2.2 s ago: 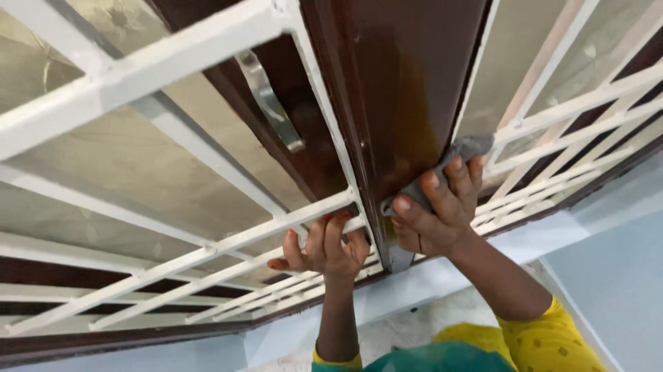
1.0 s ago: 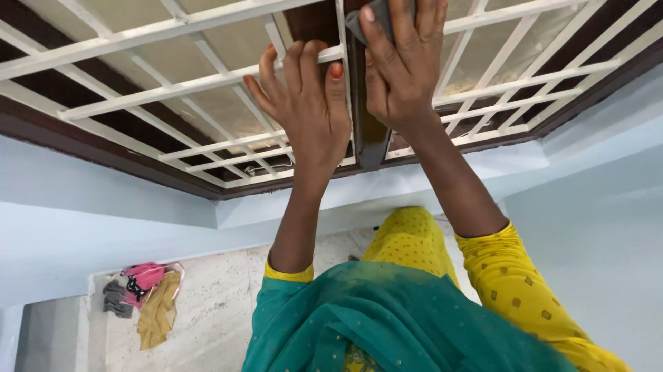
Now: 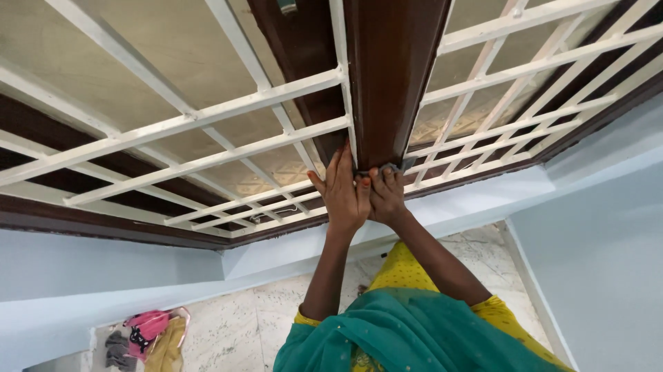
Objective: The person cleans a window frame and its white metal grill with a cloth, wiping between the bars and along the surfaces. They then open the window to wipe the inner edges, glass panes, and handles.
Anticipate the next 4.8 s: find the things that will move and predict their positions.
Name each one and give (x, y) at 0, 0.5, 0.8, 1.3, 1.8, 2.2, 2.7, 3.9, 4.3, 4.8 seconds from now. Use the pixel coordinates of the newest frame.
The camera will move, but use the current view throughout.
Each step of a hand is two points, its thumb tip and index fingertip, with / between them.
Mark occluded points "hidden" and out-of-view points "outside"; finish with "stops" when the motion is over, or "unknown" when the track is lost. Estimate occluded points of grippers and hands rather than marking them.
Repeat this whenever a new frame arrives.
small grey cleaning cloth: (387, 168) (384, 175) (385, 178) (394, 176) (399, 119) (403, 119) (390, 176) (391, 149) (406, 158) (406, 165)
left hand: (364, 176)/(345, 149) (364, 186)/(346, 153) (368, 181)/(342, 154) (367, 178)/(346, 157) stops
right hand: (358, 193)/(359, 174) (364, 193)/(357, 178) (364, 192)/(365, 179) (381, 197)/(369, 190) (380, 139)/(386, 129) (372, 149)/(376, 133) (375, 194)/(367, 183) (371, 168)/(366, 154) (414, 153)/(418, 144) (414, 167)/(407, 146)

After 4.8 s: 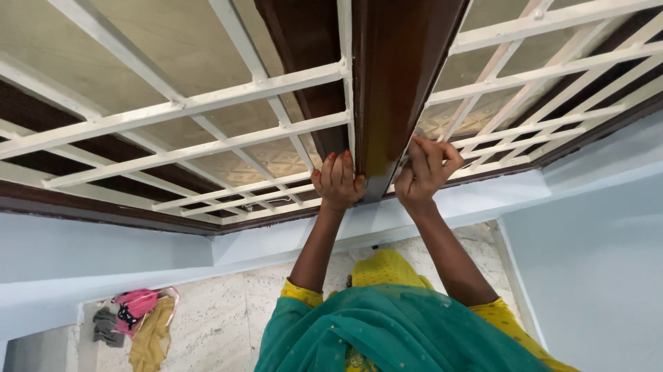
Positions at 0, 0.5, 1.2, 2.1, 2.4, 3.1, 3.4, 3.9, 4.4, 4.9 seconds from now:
small grey cleaning cloth: (408, 157) (425, 147) (410, 156) (380, 177) (366, 157) (377, 149) (377, 176) (362, 172) (338, 155) (351, 167)
left hand: (359, 175)/(346, 151) (358, 174)/(344, 150) (357, 172)/(343, 150) (356, 170)/(342, 149) (353, 171)/(341, 152) (354, 173)/(341, 149) (353, 173)/(346, 150) (359, 195)/(357, 179) (343, 173)/(330, 155) (351, 175)/(345, 158)
right hand: (416, 159)/(411, 137) (432, 162)/(426, 148) (413, 173)/(411, 150) (376, 187)/(384, 177) (365, 172)/(361, 163) (365, 158)/(374, 154) (364, 182)/(369, 180) (366, 184)/(367, 174) (382, 140)/(390, 118) (347, 127)/(393, 113)

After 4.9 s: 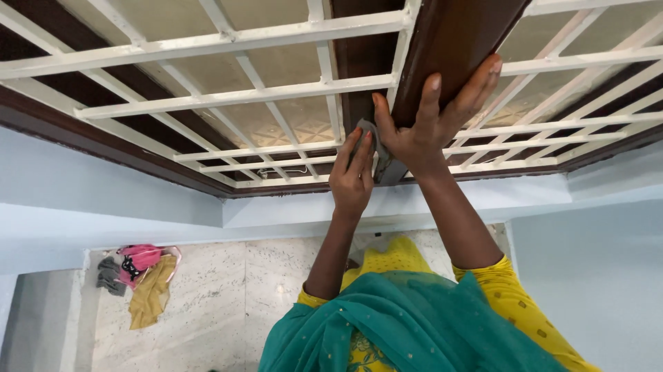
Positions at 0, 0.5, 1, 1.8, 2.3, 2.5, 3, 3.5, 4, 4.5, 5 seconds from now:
small grey cleaning cloth: (373, 143) (324, 154) (268, 167) (210, 181) (247, 181) (254, 182) (277, 174) (335, 169) (359, 173) (352, 176) (359, 177)
left hand: (371, 152)/(368, 133) (321, 161)/(322, 149) (267, 169)/(261, 156) (204, 190)/(186, 179) (241, 188)/(222, 170) (245, 185)/(225, 175) (270, 175)/(250, 177) (320, 171)/(311, 172) (387, 180)/(383, 173) (384, 186)/(371, 179) (395, 173)/(383, 165)
right hand: (378, 98)/(434, 85) (378, 107)/(427, 93) (383, 114)/(426, 97) (372, 117)/(413, 102) (367, 121)/(409, 105) (367, 120)/(409, 102) (367, 119)/(410, 102) (365, 120)/(408, 104) (363, 119)/(408, 102) (363, 120)/(407, 104) (359, 105)/(405, 91)

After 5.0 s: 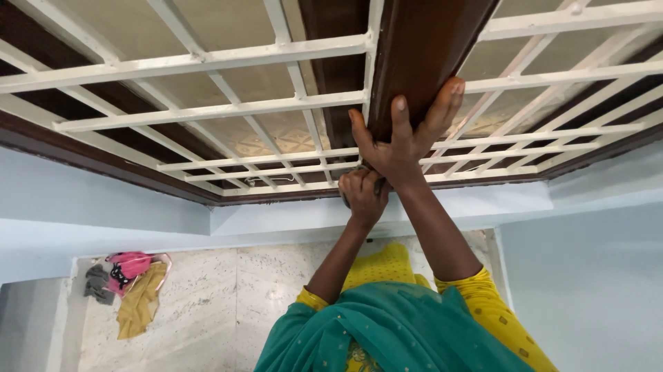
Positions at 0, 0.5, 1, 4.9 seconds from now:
small grey cleaning cloth: (355, 184) (410, 174) (404, 153) (407, 123)
left hand: (391, 179)/(378, 172) (378, 161)/(372, 153) (369, 155)/(365, 154) unknown
right hand: (354, 114)/(398, 101) (377, 183)/(381, 160) (369, 171)/(383, 156) (367, 130)/(361, 111)

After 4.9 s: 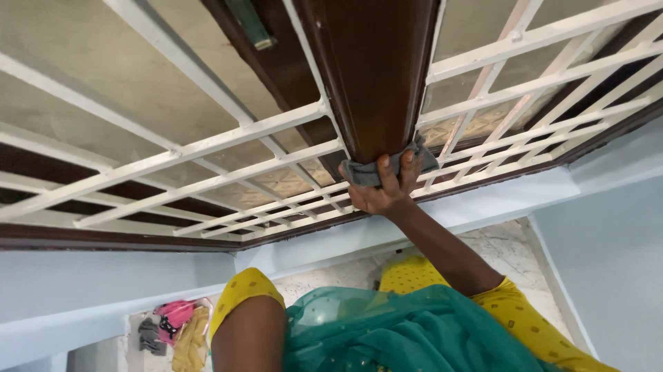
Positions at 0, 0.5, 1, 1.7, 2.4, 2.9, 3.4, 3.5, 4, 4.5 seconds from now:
small grey cleaning cloth: (388, 167) (387, 170) (390, 169) (384, 165) (371, 12) hidden hidden hidden (364, 221) (362, 233)
right hand: (351, 180)/(341, 166) (348, 185)/(341, 172) (350, 179)/(351, 170) (344, 173)/(347, 163) (321, 91)/(289, 55) (345, 88)/(336, 73) unknown

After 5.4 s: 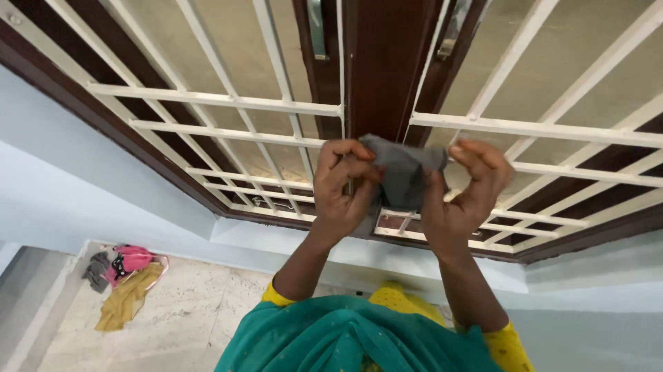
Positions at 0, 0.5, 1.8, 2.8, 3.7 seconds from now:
small grey cleaning cloth: (402, 168) (413, 119) outside (488, 158) (430, 113)
left hand: (374, 172)/(373, 174) (361, 102)/(350, 77) (379, 120)/(354, 70) (381, 123)/(353, 81) (376, 117)/(351, 78)
right hand: (424, 168)/(439, 158) (362, 144)/(386, 112) (660, 199)/outside (461, 172)/(458, 166) (401, 169)/(403, 153)

